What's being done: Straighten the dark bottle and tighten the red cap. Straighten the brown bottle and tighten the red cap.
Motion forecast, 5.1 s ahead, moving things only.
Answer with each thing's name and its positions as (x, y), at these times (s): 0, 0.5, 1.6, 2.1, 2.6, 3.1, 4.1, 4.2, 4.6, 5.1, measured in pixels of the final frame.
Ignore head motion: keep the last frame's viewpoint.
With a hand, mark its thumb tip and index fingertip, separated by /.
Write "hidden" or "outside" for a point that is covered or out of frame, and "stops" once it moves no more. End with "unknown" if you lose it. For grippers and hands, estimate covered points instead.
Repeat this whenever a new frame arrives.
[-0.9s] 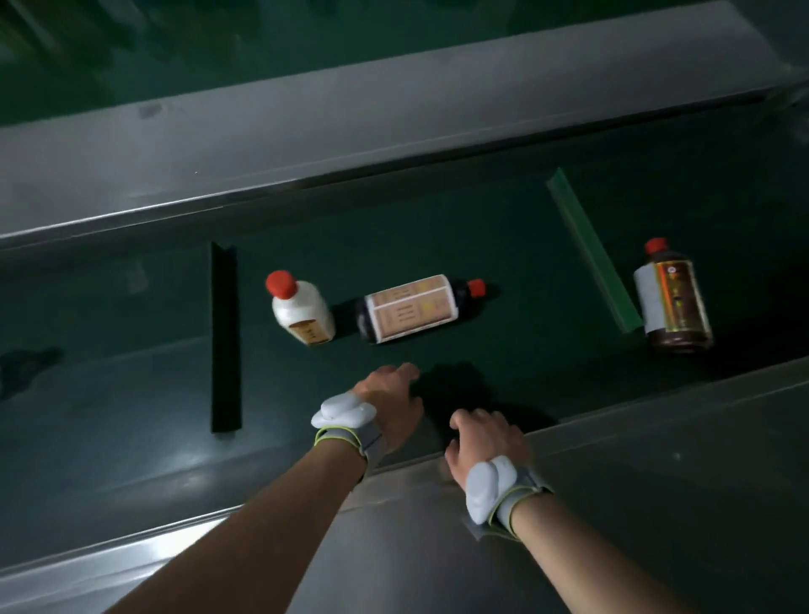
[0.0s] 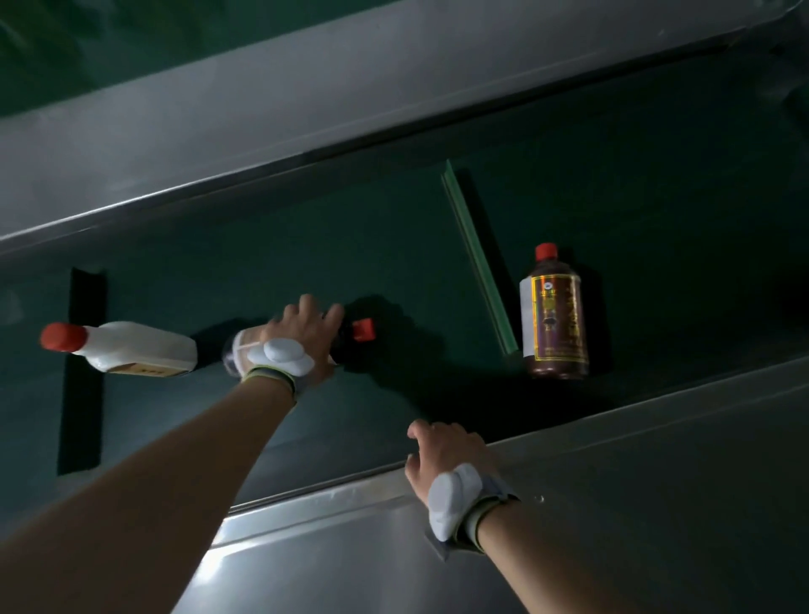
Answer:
dark bottle with beige label and red cap: (293, 346) (389, 346) (422, 256) (419, 257) (420, 264) stops
brown bottle with gold label and red cap: (554, 317) (554, 317) (554, 317) (554, 317) (554, 317) (554, 317) (611, 319) (604, 320) (641, 239) (664, 175)
left hand: (335, 362)/(336, 312) (399, 374)/(379, 288) (427, 267)/(422, 214) (425, 272)/(393, 195) (447, 356)/(427, 301) (488, 373)/(486, 340) (657, 300)/(592, 280) (656, 302)/(583, 280) (714, 227)/(645, 197) (721, 172)/(683, 116)
right hand: (407, 448)/(407, 428) (362, 331)/(390, 313) (408, 244)/(419, 216) (417, 252)/(414, 217) (449, 353)/(456, 306) (520, 394)/(520, 349) (635, 330)/(658, 285) (627, 330)/(655, 270) (656, 256)/(690, 157) (677, 195)/(690, 108)

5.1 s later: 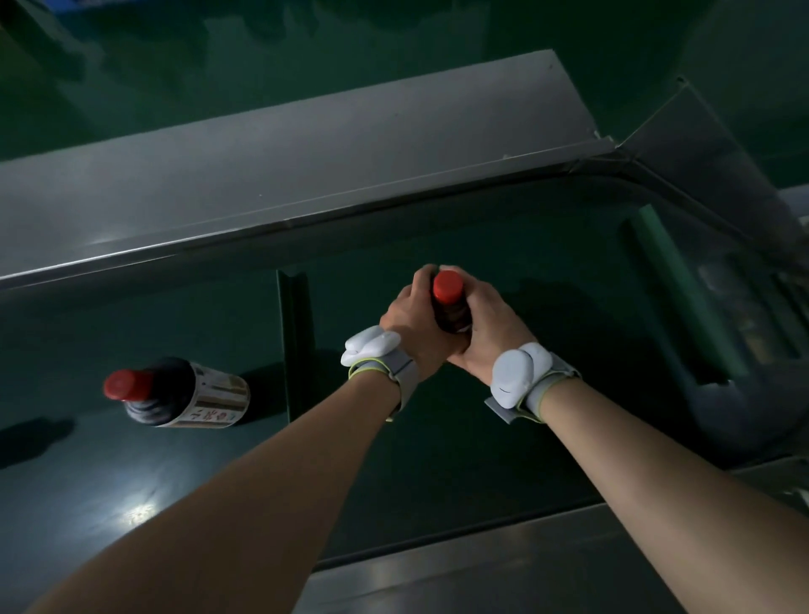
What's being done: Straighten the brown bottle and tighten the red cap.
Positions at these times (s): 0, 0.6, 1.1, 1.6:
brown bottle with gold label and red cap: (451, 313) (456, 330) stops
left hand: (469, 330)/(442, 270) (475, 341)/(448, 296) (476, 344)/(449, 302) (472, 344)/(446, 303)
right hand: (431, 347)/(438, 268) (443, 353)/(445, 285) (445, 348)/(443, 290) (446, 347)/(447, 284)

